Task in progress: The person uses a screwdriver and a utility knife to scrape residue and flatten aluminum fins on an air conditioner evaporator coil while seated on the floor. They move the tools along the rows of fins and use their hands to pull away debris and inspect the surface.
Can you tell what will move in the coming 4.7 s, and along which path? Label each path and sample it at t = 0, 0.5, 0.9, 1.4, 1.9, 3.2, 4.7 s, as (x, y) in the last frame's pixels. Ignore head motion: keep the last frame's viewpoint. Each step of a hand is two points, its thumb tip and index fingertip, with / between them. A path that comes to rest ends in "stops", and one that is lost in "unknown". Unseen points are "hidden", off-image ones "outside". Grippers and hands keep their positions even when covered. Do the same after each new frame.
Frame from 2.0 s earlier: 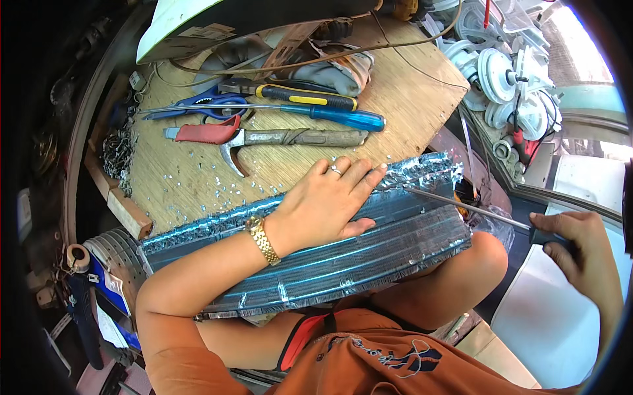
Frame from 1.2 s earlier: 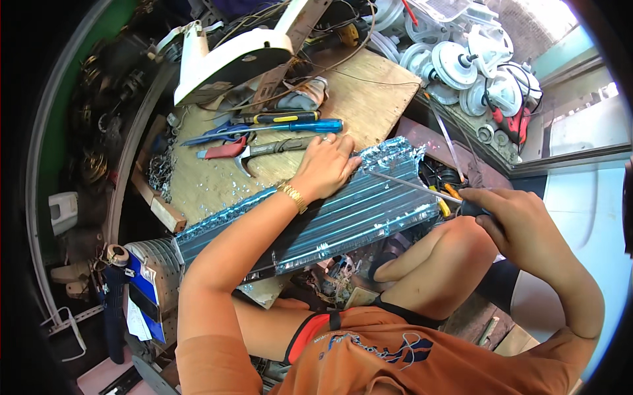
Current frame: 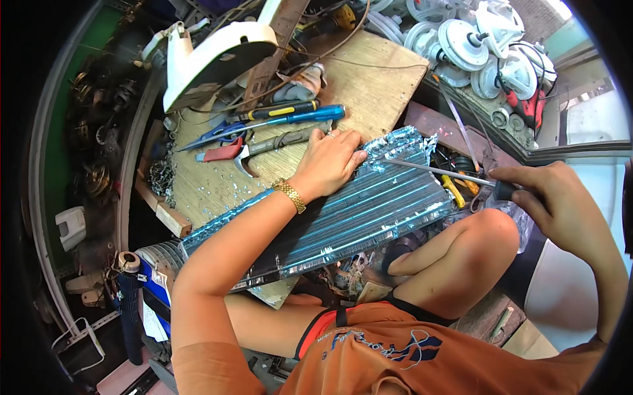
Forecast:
long screwdriver with blue and black handle: (463, 177) (448, 181) (443, 177) (438, 177) (474, 171) (448, 181) (429, 191)
blue finned evaporator coil: (321, 210) (321, 210) (332, 211) (336, 219) (328, 204) (339, 212) (313, 219)
left hand: (365, 156)/(357, 149) (361, 156)/(356, 152) (358, 153)/(350, 147) (368, 156)/(361, 149) (357, 147)/(356, 138) (359, 154)/(362, 141) (331, 174)/(334, 155)
right hand: (520, 202)/(503, 179) (494, 205)/(485, 185) (485, 203)/(483, 196) (463, 196)/(472, 187) (503, 203)/(505, 192) (481, 207)/(491, 199) (475, 209)/(468, 198)

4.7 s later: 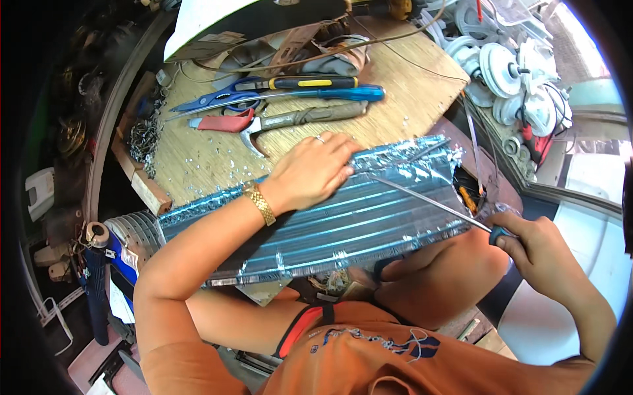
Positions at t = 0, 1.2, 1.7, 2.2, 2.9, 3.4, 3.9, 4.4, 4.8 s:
long screwdriver with blue and black handle: (458, 214) (469, 206) (481, 191) (464, 194) (446, 197) (442, 184) (429, 168) (435, 222) (428, 207)
left hand: (350, 172)/(356, 151) (351, 171)/(356, 152) (355, 173)/(357, 155) (359, 174)/(361, 156) (351, 170)/(351, 155) (355, 188)/(348, 153) (354, 190)/(351, 138) (306, 205)/(305, 157) (310, 220)/(308, 163)
right hand: (499, 242)/(492, 229) (520, 233)/(510, 235) (532, 199)/(525, 203) unknown

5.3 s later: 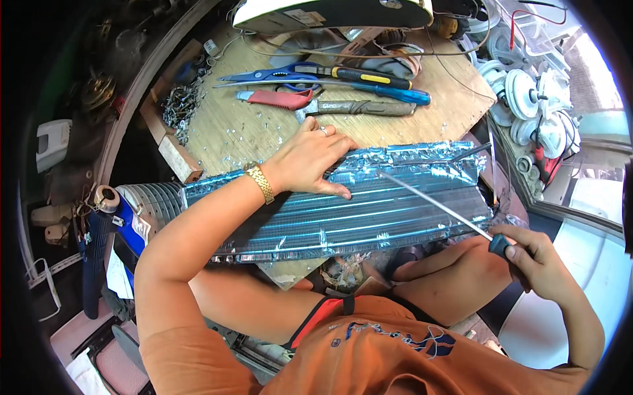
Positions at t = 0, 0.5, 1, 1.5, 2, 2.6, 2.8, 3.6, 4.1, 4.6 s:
long screwdriver with blue and black handle: (458, 216) (443, 224) (449, 226) (463, 217) (452, 217) (468, 212) (462, 217) (471, 198) (457, 204) (445, 192)
left hand: (348, 204)/(352, 151) (350, 207)/(355, 154) (350, 208)/(358, 152) (347, 201)/(358, 147) (349, 207)/(359, 152) (355, 191)/(361, 153) (353, 185)/(357, 150) (356, 182)/(361, 152) (346, 184)/(353, 155) (345, 208)/(353, 155)
right hand: (506, 251)/(491, 235) (495, 258)/(481, 237) (497, 257)/(479, 249) (504, 250)/(490, 237) (500, 252)/(489, 234) (511, 245)/(500, 233) (504, 256)/(495, 234) (523, 215)/(512, 205) (506, 230)/(507, 222) (483, 207)/(491, 193)

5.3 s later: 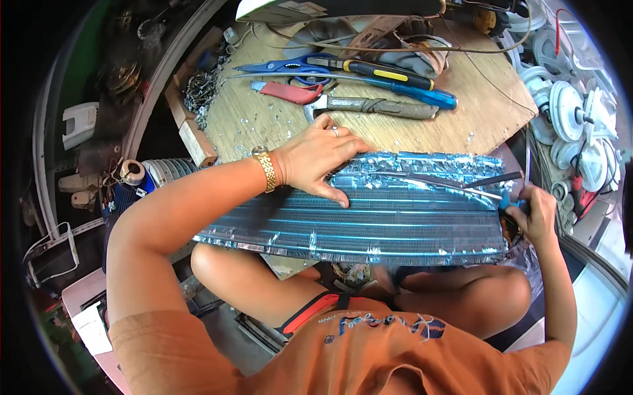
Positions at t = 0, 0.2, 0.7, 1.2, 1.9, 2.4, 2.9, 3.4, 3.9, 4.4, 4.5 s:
long screwdriver with blue and black handle: (463, 190) (463, 180) (474, 240) (448, 262) (422, 255) (427, 250) (448, 239) (427, 238) (435, 246) (424, 257) (427, 248)
left hand: (345, 212)/(368, 152) (347, 207)/(371, 146) (310, 184)/(310, 143) (309, 204)/(309, 153) (307, 208)/(308, 159) (306, 209)/(306, 158) (308, 204)/(306, 153) (308, 216)/(308, 161) (307, 203)/(306, 148) (308, 213)/(313, 156) (308, 213)/(312, 153)
right hand: (505, 215)/(523, 203) (505, 202)/(523, 191) (514, 307)/(518, 263) (491, 326)/(489, 288) (467, 313)/(457, 278) (464, 312)/(459, 280) (495, 302)/(487, 266) (475, 307)/(462, 271) (477, 308)/(471, 269) (463, 315)/(455, 285) (467, 310)/(458, 279)

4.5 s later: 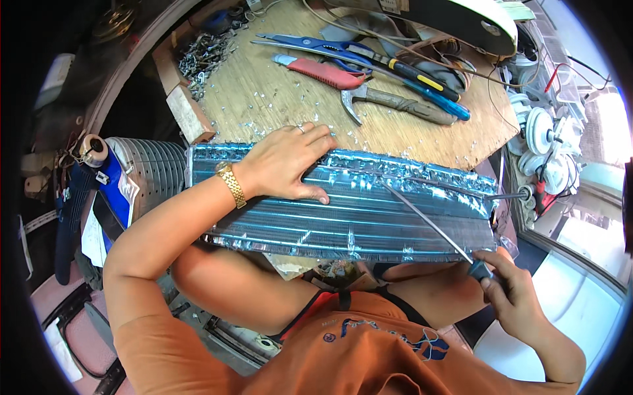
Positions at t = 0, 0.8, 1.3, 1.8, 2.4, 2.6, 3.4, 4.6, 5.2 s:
long screwdriver with blue and black handle: (447, 237) (483, 249) (506, 264) (495, 211) (463, 158) (455, 135) (490, 208) (469, 177) (516, 209)
blue finned evaporator coil: (346, 205) (346, 205) (350, 210) (341, 217) (337, 218) (337, 218) (337, 218) (337, 218) (354, 222)
thin dark metal tube: (465, 193) (465, 193) (465, 193) (465, 193) (465, 193) (465, 193) (465, 193) (465, 193) (470, 233)
left hand: (325, 205)/(333, 143) (320, 198)/(325, 137) (317, 213)/(328, 151) (318, 217)/(327, 157) (321, 220)/(327, 158) (323, 221)/(327, 160) (320, 219)/(326, 159) (320, 216)/(329, 156) (360, 233)/(393, 222)
right hand: (487, 284)/(476, 260) (492, 245)/(490, 228) (524, 236)/(533, 218) (524, 214)/(532, 192) (526, 173)/(528, 134) (500, 132)/(502, 104) (523, 217)/(534, 196) (492, 166)/(498, 151) (525, 237)/(480, 219)

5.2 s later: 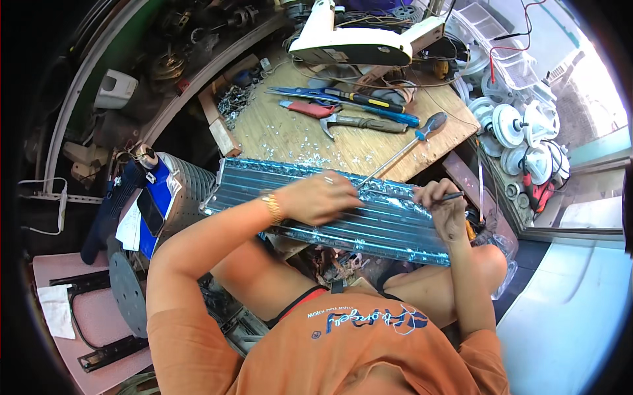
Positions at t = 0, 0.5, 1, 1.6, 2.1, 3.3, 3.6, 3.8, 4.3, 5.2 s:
long screwdriver with blue and black handle: (405, 148) (405, 148) (405, 148) (405, 148) (405, 148) (422, 124) (443, 147) (441, 162) (428, 193) (422, 196)
blue finned evaporator coil: (336, 215) (334, 194) (324, 189) (332, 180) (339, 190) (329, 189) stops
thin dark metal tube: (415, 197) (399, 180) (333, 219) (360, 128) (310, 155) (335, 126) stops
left hand: (338, 218)/(360, 205) (380, 239)/(408, 222) (379, 233)/(410, 213) (374, 216)/(396, 195) (377, 220)/(403, 203) (322, 169)/(321, 143) (326, 166)/(332, 149) (326, 165)/(332, 150) (327, 166)/(335, 148) (331, 173)/(340, 154)
right hand: (474, 195)/(430, 191) (401, 162)/(401, 196) (289, 214)/(311, 222) (351, 142)/(356, 151) (309, 165)/(322, 169) (426, 124)/(420, 120) (465, 167)/(461, 144) (487, 200)/(474, 166) (470, 218)/(456, 195) (454, 214)/(444, 191)

